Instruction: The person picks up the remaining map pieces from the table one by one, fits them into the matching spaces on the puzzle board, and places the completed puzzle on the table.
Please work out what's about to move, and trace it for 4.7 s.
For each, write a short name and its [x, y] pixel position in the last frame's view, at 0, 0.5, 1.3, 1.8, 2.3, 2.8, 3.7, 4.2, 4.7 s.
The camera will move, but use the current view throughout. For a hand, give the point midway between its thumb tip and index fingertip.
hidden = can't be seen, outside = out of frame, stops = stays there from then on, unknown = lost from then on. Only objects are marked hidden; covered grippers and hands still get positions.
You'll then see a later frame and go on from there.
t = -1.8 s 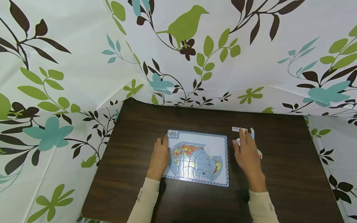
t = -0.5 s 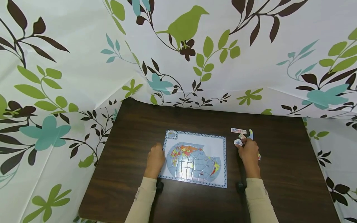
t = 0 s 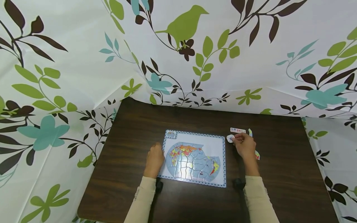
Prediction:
round white compass puzzle piece: [231, 138] [215, 141] stops
short orange-text label puzzle piece: [243, 138] [243, 138] [243, 138] [242, 138] [243, 139] [241, 140] [223, 134] [210, 133] [201, 137]
right hand: [234, 139] [218, 141] [221, 140] [244, 137] [247, 141] [245, 142] [227, 135] [213, 134] [203, 137]

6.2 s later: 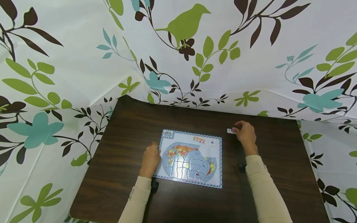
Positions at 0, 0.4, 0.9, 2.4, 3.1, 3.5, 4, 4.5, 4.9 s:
long blue-and-red title puzzle piece: [233, 131] [235, 132] [236, 132] [213, 126] [195, 130] [188, 134] [181, 137] stops
right hand: [235, 127] [240, 130] [241, 133] [218, 127] [198, 130] [190, 134] [184, 137] [184, 138] [189, 135]

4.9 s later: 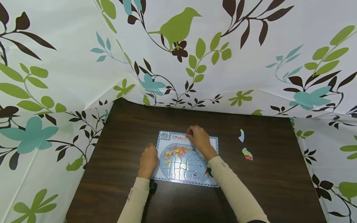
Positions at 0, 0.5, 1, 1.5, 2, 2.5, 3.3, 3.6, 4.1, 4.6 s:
red and green map puzzle piece: [247, 154] [247, 154] [247, 154] [247, 154] [247, 153] [247, 154] [239, 148] [225, 144] [209, 145] [201, 150]
right hand: [185, 136] [203, 129] [222, 131] [241, 140] [252, 154] [251, 156] [243, 149] [228, 144] [212, 144] [204, 149]

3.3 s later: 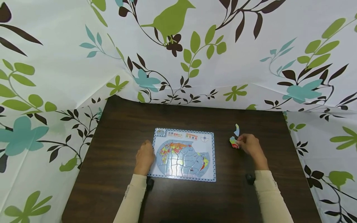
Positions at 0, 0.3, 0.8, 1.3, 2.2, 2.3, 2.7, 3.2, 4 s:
red and green map puzzle piece: [235, 142] [221, 139] [205, 140] [197, 146] stops
right hand: [238, 143] [223, 139] [208, 140] [200, 144] [197, 148] [197, 148] [208, 138] [221, 132] [236, 128]

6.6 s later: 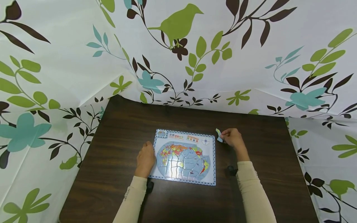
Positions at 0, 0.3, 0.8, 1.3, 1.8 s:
curved light blue puzzle piece: [219, 135] [215, 138] [208, 143] [203, 148] [204, 153]
right hand: [222, 137] [217, 139] [209, 144] [205, 149] [204, 151]

